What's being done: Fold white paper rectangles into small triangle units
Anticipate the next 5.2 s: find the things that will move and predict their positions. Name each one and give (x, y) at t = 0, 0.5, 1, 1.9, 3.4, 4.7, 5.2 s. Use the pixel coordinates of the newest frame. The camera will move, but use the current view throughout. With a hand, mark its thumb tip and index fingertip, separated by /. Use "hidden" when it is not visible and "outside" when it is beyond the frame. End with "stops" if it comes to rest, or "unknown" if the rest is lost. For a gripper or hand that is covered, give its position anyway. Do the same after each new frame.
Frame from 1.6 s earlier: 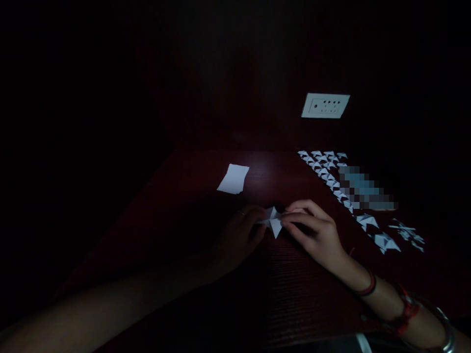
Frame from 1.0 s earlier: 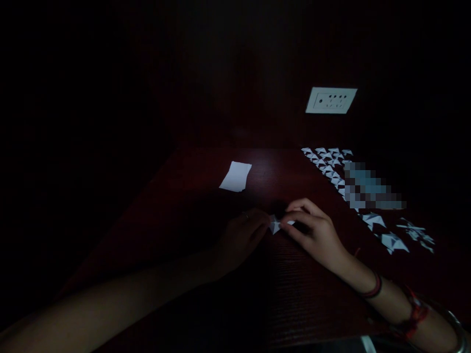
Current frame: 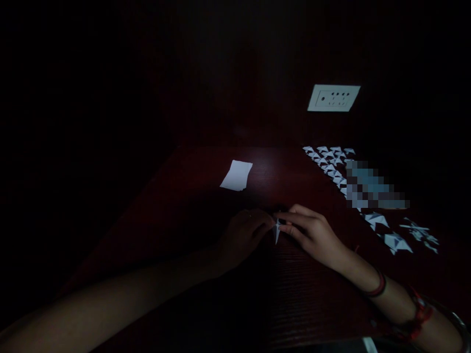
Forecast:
right hand: (284, 227)/(274, 221) (284, 224)/(278, 220) (285, 224)/(278, 223) (285, 225)/(278, 227) (285, 232)/(279, 232) (286, 236)/(280, 232) (290, 226)/(286, 229)

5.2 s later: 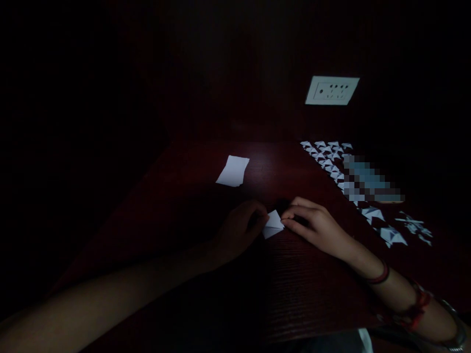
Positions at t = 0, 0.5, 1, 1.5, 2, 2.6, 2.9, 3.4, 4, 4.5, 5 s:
partly folded white paper: (273, 225) (275, 221) (274, 221) (272, 222) (273, 221) (277, 222) (277, 225) (279, 227) (283, 227) stops
left hand: (267, 217)/(267, 217) (263, 219)/(269, 218) (259, 217)/(268, 211) (261, 219)/(273, 204) (255, 223)/(274, 221) (258, 227)/(274, 224) (260, 232)/(275, 226) (259, 232)/(276, 226) (262, 233)/(277, 226) (266, 238)/(278, 233) (264, 241)/(278, 235)
right hand: (287, 221)/(284, 224) (286, 223)/(287, 226) (290, 235)/(283, 233) (281, 231)/(274, 222) (290, 233)/(282, 232) (297, 232)/(292, 233) (290, 228)/(281, 215) (292, 225)/(290, 222) (304, 225)/(294, 233) (305, 225)/(287, 224) (295, 220)/(286, 207)

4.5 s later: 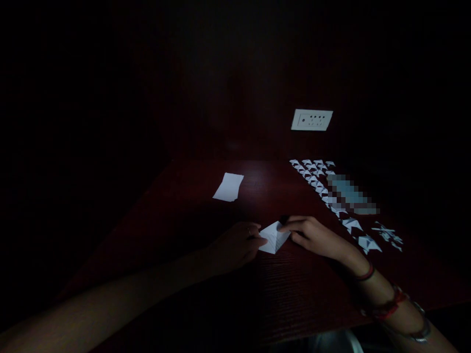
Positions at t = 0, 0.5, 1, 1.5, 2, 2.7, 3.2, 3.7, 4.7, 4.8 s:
partly folded white paper: (274, 237) (274, 237) (273, 240) (273, 241) (272, 243) (273, 243) (275, 245) (275, 251) stops
left hand: (258, 248)/(269, 243) (257, 251)/(269, 245) (258, 251)/(270, 245) (259, 252)/(270, 246) (258, 249)/(270, 241) (262, 250)/(267, 230) (262, 251)/(267, 234) (264, 250)/(271, 241) (262, 252)/(270, 248) (261, 252)/(269, 249)
right hand: (292, 235)/(277, 234) (284, 231)/(276, 219) (282, 231)/(276, 220) (282, 235)/(274, 219) (282, 236)/(273, 230) (282, 237)/(274, 225) (287, 239)/(281, 234) (292, 237)/(284, 243) (307, 241)/(302, 250) (306, 235)/(296, 239)

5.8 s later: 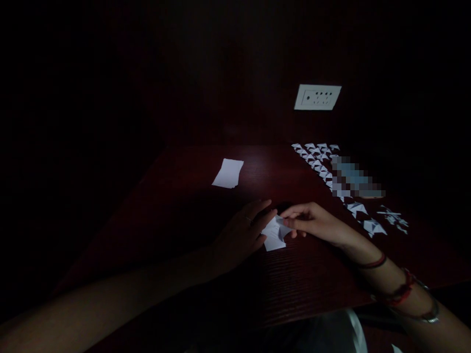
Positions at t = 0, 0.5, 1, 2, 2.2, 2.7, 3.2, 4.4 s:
partly folded white paper: (275, 233) (275, 243) (274, 230) (274, 222) (274, 224) (272, 224) (275, 217) (275, 215)
left hand: (265, 234)/(276, 213) (265, 237)/(270, 228) (266, 227)/(267, 216) (257, 221)/(262, 222) (259, 223)/(263, 222) (258, 226)/(260, 226) (261, 223)/(268, 217) (261, 222)/(269, 216)
right hand: (284, 223)/(278, 222) (289, 245)/(277, 236) (280, 224)/(278, 221) (287, 219)/(284, 219) (282, 227)/(279, 222) (281, 229)/(280, 222) (285, 218)/(280, 214) (285, 218)/(280, 215)

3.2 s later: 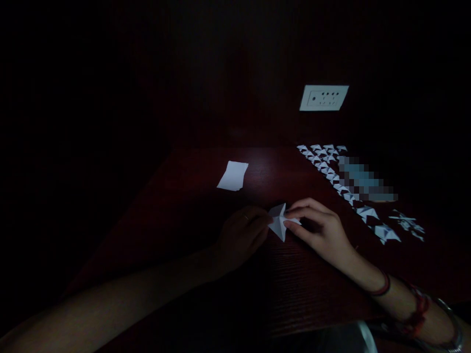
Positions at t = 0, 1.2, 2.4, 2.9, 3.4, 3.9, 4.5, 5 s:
partly folded white paper: (280, 222) (280, 220) (274, 203) (275, 203) (275, 203) (275, 208) (276, 215) (272, 220)
right hand: (291, 223)/(286, 219) (291, 223)/(285, 220) (288, 225)/(276, 216) (287, 224)/(276, 214) (290, 221)/(280, 214) (285, 226)/(277, 215) (286, 225)/(276, 219) (282, 222)/(273, 218)

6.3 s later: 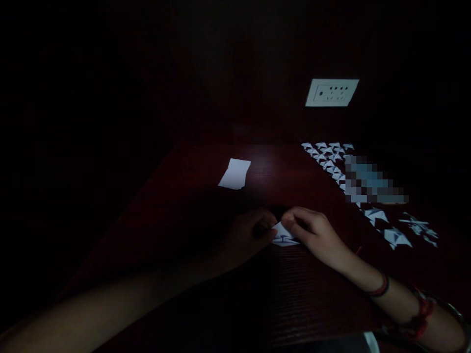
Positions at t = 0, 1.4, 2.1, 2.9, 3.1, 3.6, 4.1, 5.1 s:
left hand: (277, 231)/(278, 226) (274, 239)/(281, 232) (276, 241)/(282, 235) (274, 247)/(280, 242) (273, 249)/(279, 243) (268, 250)/(280, 241) (268, 247)/(279, 237) (263, 243)/(285, 235)
right hand: (286, 221)/(283, 228) (297, 235)/(281, 231) (299, 238)/(286, 232) (297, 240)/(284, 239) (296, 239)/(285, 239) (297, 240)/(286, 237) (297, 242)/(280, 236) (299, 246)/(289, 246)

